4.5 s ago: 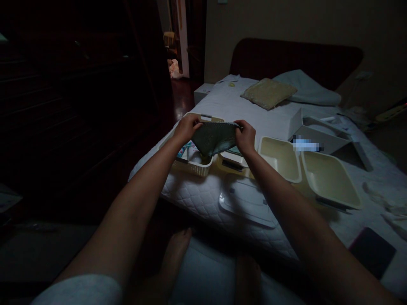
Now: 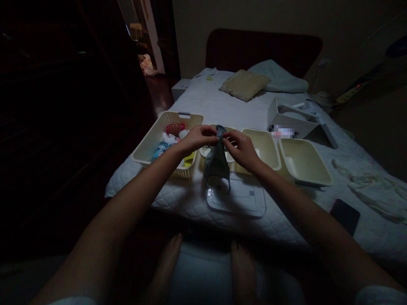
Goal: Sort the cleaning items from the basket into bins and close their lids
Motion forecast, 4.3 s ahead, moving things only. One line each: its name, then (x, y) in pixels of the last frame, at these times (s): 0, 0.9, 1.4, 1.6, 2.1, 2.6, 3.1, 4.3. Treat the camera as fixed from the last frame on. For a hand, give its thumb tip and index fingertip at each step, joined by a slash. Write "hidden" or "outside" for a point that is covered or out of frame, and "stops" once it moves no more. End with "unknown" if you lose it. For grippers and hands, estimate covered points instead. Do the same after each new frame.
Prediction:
green cleaning cloth: (218, 161) (209, 160) (211, 162) (212, 161) (210, 154) (211, 150) (228, 149) (220, 149)
left hand: (221, 140)/(218, 137) (215, 144)/(213, 139) (222, 145)/(219, 140) (222, 142)/(219, 140) (212, 132)/(210, 130) (209, 126)/(207, 124) (213, 136)/(212, 131) (213, 131)/(213, 130)
right hand: (223, 140)/(219, 140) (223, 143)/(224, 135) (225, 139)/(225, 139) (226, 139)/(226, 139) (229, 140)/(228, 134) (225, 139)/(229, 132) (235, 130)/(237, 129) (225, 143)/(224, 143)

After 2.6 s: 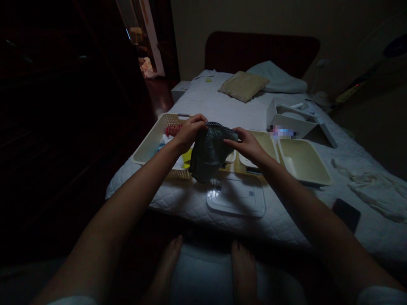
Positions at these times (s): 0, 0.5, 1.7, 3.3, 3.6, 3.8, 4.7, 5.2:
green cleaning cloth: (210, 151) (226, 150) (218, 150) (216, 139) (217, 145) (217, 145) (226, 154) (218, 155)
left hand: (208, 127)/(206, 125) (212, 137)/(210, 133) (212, 132)/(211, 131) (186, 128)/(180, 129) (188, 136)/(184, 133) (188, 140)/(184, 135) (216, 150)/(215, 148) (220, 143)/(215, 145)
right hand: (223, 140)/(228, 133) (233, 131)/(235, 130) (224, 144)/(223, 144) (250, 126)/(249, 130) (254, 126)/(252, 129) (252, 125)/(250, 128) (238, 129)/(234, 130) (241, 133)/(242, 124)

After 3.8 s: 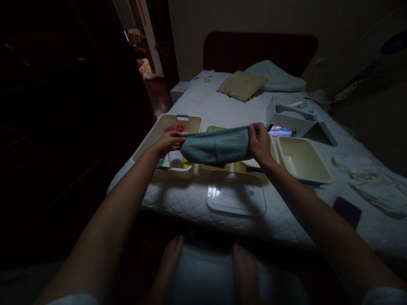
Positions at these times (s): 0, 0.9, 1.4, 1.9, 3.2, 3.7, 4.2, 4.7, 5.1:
green cleaning cloth: (216, 145) (225, 154) (217, 155) (219, 155) (224, 157) (231, 159) (234, 156) (223, 152) (217, 153)
left hand: (187, 140)/(183, 136) (215, 151)/(214, 148) (218, 143)/(214, 145) (223, 136)/(219, 138) (219, 155)/(219, 149) (221, 163)/(220, 154) (220, 157)/(215, 155) (215, 139)/(211, 138) (218, 141)/(216, 141)
right hand: (250, 125)/(248, 128) (236, 129)/(233, 130) (240, 132)/(241, 124) (222, 143)/(222, 140) (228, 141)/(230, 143) (233, 141)/(235, 141) (240, 133)/(241, 136) (236, 139)/(237, 132) (226, 154)/(225, 147)

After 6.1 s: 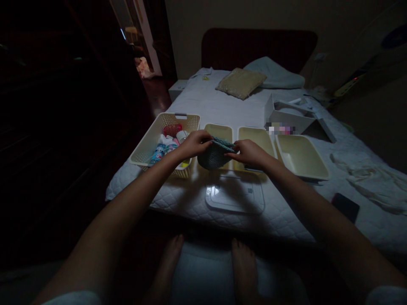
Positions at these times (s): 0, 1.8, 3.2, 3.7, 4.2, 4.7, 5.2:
green cleaning cloth: (214, 152) (214, 149) (212, 149) (212, 147) (207, 141) (208, 143) (211, 144)
left hand: (211, 143)/(213, 143) (205, 135)/(204, 133) (203, 136)/(204, 135) (202, 131)/(202, 133) (197, 125)/(197, 128) (198, 127)/(197, 129) (200, 131)/(199, 130)
right hand: (226, 154)/(233, 157) (220, 150)/(221, 138) (220, 152)/(214, 150) (219, 154)/(217, 152) (220, 147)/(219, 152) (220, 156)/(212, 153) (222, 152)/(219, 148)

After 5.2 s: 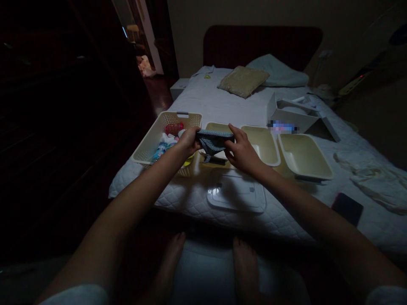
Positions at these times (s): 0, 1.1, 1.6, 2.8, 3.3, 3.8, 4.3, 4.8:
green cleaning cloth: (213, 142) (208, 148) (219, 153) (216, 147) (218, 146) (223, 142) (222, 150) (221, 152)
left hand: (202, 130)/(201, 129) (200, 125)/(200, 126) (218, 142)/(215, 142) (212, 128)/(212, 131) (214, 133)/(211, 129) (216, 144)/(216, 140) (209, 146)/(213, 142) (210, 138)/(208, 144)
right hand: (225, 151)/(221, 147) (228, 138)/(226, 143) (226, 144)/(227, 136) (230, 136)/(230, 136) (223, 145)/(221, 140) (230, 142)/(228, 136) (234, 153)/(234, 149) (238, 155)/(235, 156)

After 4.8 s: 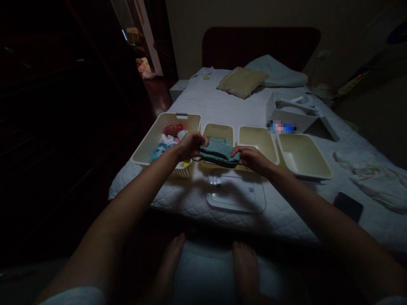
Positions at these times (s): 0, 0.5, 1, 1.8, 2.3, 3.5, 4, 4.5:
green cleaning cloth: (219, 152) (223, 146) (224, 144) (248, 136) (256, 137) (246, 145) (246, 145) (249, 143)
left hand: (208, 138)/(206, 144) (212, 145)/(208, 135) (211, 144)/(208, 136) (239, 136)/(237, 131) (251, 135)/(253, 131) (247, 151)/(246, 152) (244, 152)/(243, 147) (244, 150)/(245, 149)
right hand: (236, 155)/(233, 156) (233, 151)/(237, 140) (238, 144)/(242, 137) (262, 136)/(259, 133) (261, 139)/(258, 138) (256, 145)/(253, 147) (255, 146)/(253, 147) unknown

